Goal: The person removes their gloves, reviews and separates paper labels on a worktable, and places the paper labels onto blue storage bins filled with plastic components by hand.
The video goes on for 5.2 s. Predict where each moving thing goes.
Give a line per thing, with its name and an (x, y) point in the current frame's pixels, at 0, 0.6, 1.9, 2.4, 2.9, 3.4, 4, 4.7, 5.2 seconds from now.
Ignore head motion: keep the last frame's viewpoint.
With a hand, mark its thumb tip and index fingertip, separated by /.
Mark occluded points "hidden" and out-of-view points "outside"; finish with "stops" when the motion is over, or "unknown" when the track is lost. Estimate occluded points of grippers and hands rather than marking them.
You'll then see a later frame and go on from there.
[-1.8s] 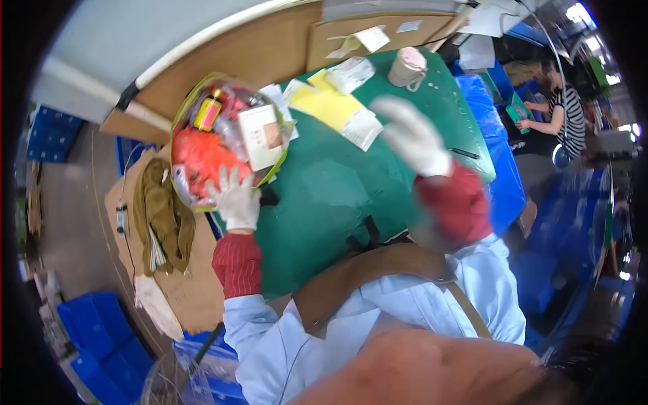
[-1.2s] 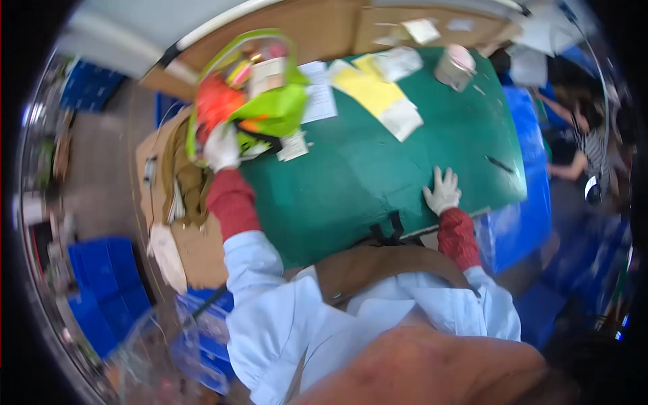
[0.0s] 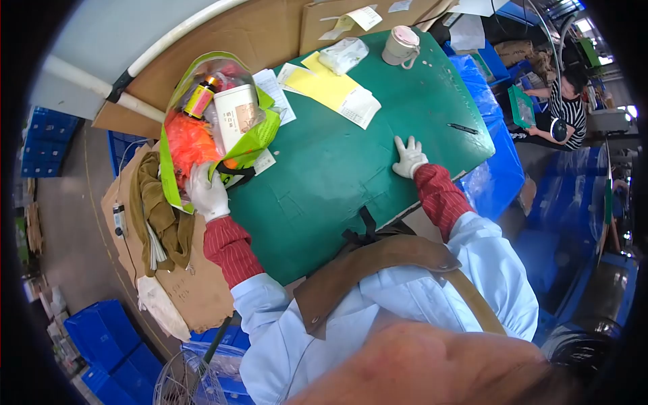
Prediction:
green tote bag with contents: (218, 127) (254, 112) (213, 127) stops
white work glove: hidden (367, 189) (392, 142) stops
white work glove: hidden hidden hidden hidden (410, 175) (392, 167) (287, 163) stops
taped yellow paper note: (358, 19) (358, 19) (358, 19) (358, 19) (358, 19) (358, 19) (358, 15) (351, 3) (351, 4)
left hand: (215, 173)/(210, 163) (378, 162)/(386, 148) (270, 159)/(262, 149) (272, 156)/(271, 146) (387, 183)/(381, 167) (335, 141)/(339, 142) (301, 170)/(290, 167) stops
right hand: (399, 164)/(401, 136) (379, 132)/(379, 145) (421, 143)/(424, 135) (423, 177)/(426, 170) (403, 156)/(391, 158) (395, 161)/(379, 159) (377, 26)/(370, 16) (375, 6)/outside (373, 7)/outside

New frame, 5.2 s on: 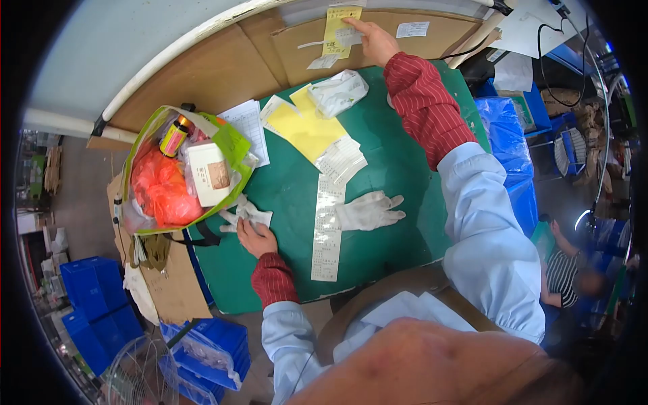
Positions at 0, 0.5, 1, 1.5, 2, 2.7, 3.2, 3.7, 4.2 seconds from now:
label strip with yellow backing: (327, 229) (328, 222) (309, 232) (314, 238) stops
left hand: (256, 224)/(246, 218) (334, 252)/(304, 242) (324, 254)/(316, 251) (328, 257)/(322, 251) stops
right hand: (367, 37)/(347, 21) (366, 40)/(346, 21) (366, 45)/(347, 23) (365, 48)/(347, 26) (363, 50)/(347, 26) (363, 43)/(346, 22) (365, 47)/(347, 25) (362, 48)/(346, 25) (354, 91)/(343, 64)

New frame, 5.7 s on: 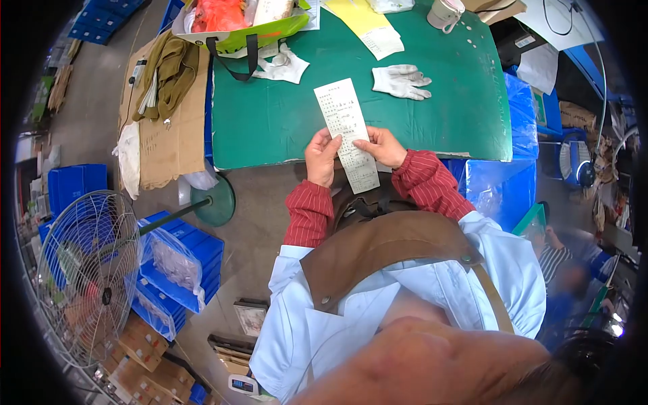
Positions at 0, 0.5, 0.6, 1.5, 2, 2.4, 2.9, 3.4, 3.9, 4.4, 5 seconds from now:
label strip with yellow backing: (347, 134) (344, 127) (352, 121) (357, 129) (362, 126) (365, 119) (370, 93) (374, 89) (370, 80) (352, 78) (342, 66)
left hand: (340, 137)/(337, 128) (333, 129)/(330, 122) (339, 131)/(337, 121) (355, 106)/(341, 86) (363, 100)/(344, 79) (365, 94)/(351, 77) (367, 74)/(350, 61) (371, 57)/(351, 43) (370, 49)/(348, 32) (347, 44)/(331, 32) (336, 42)/(328, 31)
right hand: (357, 142)/(349, 137) (364, 118)/(364, 103) (354, 122)/(351, 108) (365, 102)/(362, 95) (371, 98)/(370, 91) (372, 91)/(372, 87) (383, 63)/(380, 62) (375, 52)/(372, 50) (374, 49)/(372, 48) (355, 44)/(352, 44) (421, 12)/(418, 13)

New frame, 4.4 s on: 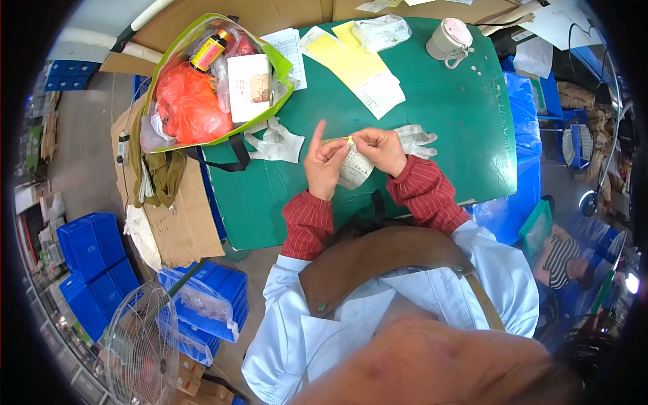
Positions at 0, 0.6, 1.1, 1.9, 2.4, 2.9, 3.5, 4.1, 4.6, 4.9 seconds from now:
green tote bag with contents: (217, 86) (217, 86) (217, 86) (215, 72) (211, 76) (214, 87) stops
label strip with yellow backing: (354, 167) (342, 138) (325, 135) stops
label strip with yellow backing: hidden hidden (253, 129) (251, 127) (251, 125) (295, 156) (340, 152) (355, 183) (353, 183) (337, 145)
white handwritten paper label: hidden (417, 91) (277, 188) (241, 164) (218, 156) (260, 199) (310, 217) (329, 224) (316, 210) (300, 174)
left hand: (347, 148)/(325, 124) (331, 121)/(319, 107) (272, 149)/(266, 142) (220, 123)/(213, 110) (214, 115)/(211, 105) (259, 155)/(257, 154) (334, 166)/(334, 154) (351, 169)/(348, 159) (351, 166)/(351, 153) (328, 140)/(327, 130)
right hand: (355, 141)/(352, 138) (433, 93)/(430, 92) (292, 155)/(284, 148) (257, 137)/(242, 126) (263, 146)/(261, 143) (332, 197)/(320, 190) (357, 164)/(355, 145) (356, 164)/(354, 155) (360, 153)/(359, 145) (455, 116)/(450, 114)

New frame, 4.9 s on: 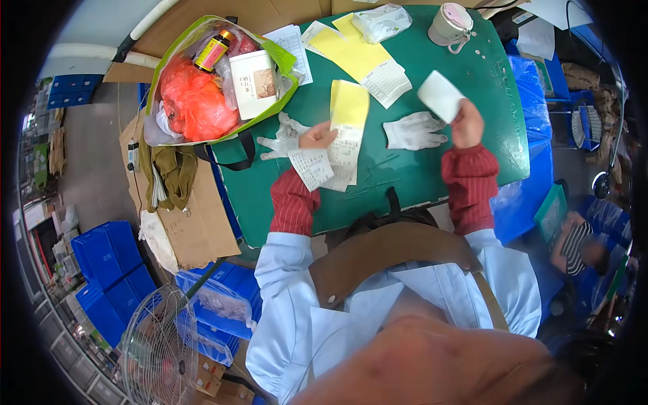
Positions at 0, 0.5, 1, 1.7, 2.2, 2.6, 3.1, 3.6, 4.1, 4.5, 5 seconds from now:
white handwritten paper label: (312, 167) (302, 232) (375, 312) (358, 389) (313, 396) (295, 400) (263, 390) (244, 371) (243, 367) stops
white handwritten paper label: (440, 96) (414, 107) (344, 304) (331, 387) (293, 397) (278, 395) (250, 381) (238, 360) (238, 356) (236, 356) (239, 352)
left hand: (337, 131)/(336, 121) (311, 172)/(313, 159) (348, 301)/(342, 293) (335, 389)/(331, 386) (295, 394)/(294, 392) (279, 396)/(278, 394) (250, 383)/(251, 381) (239, 362)/(239, 360) (239, 357)/(239, 355) (236, 357)/(236, 355) (239, 353)/(240, 351)
right hand: (463, 100)/(457, 98) (427, 106)/(425, 100) (376, 305)/(368, 309) (336, 385)/(334, 386) (293, 399)/(292, 400) (270, 390)/(270, 389) (240, 360)/(240, 358) (231, 323)/(232, 319) (227, 320)/(230, 318) (229, 320)/(229, 318) (213, 300)/(215, 297)

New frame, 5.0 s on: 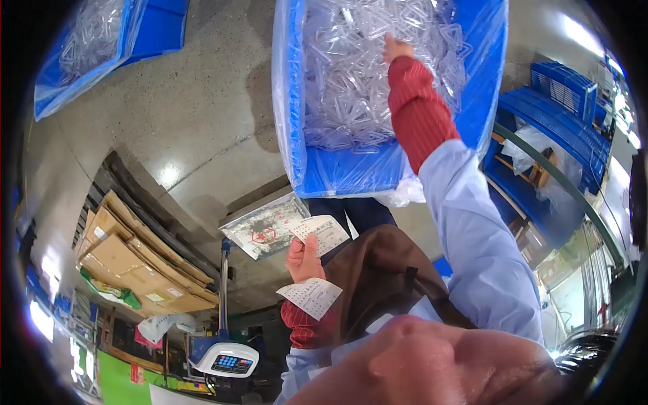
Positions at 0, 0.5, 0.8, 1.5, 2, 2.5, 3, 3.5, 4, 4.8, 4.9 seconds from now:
white handwritten paper label: (312, 297) (318, 317) (317, 368) outside outside outside (490, 365) (529, 323) (528, 318) (522, 316) (522, 316)
white handwritten paper label: (320, 234) (325, 247) (318, 318) outside (430, 401) outside (502, 351) (536, 313) (538, 305) stops
taped yellow paper note: (559, 279) (559, 279) (559, 279) (559, 279) (559, 279) (559, 279) (559, 279) (559, 279) (560, 277) (563, 267) (563, 262)
left hand: (310, 237)/(310, 227) (314, 254)/(313, 241) (304, 329)/(305, 314) outside outside/(427, 401) outside (504, 353)/(504, 350) (537, 314)/(537, 311) (538, 307)/(538, 304) stops
right hand: (383, 37)/(384, 44) (387, 80)/(385, 81) (413, 167)/(409, 169) (436, 230)/(438, 199) (443, 340)/(449, 329) (453, 387)/(461, 379) (489, 346)/(493, 341) (532, 313)/(535, 311) (551, 276)/(556, 274) (559, 266)/(564, 265) (559, 260)/(565, 261)

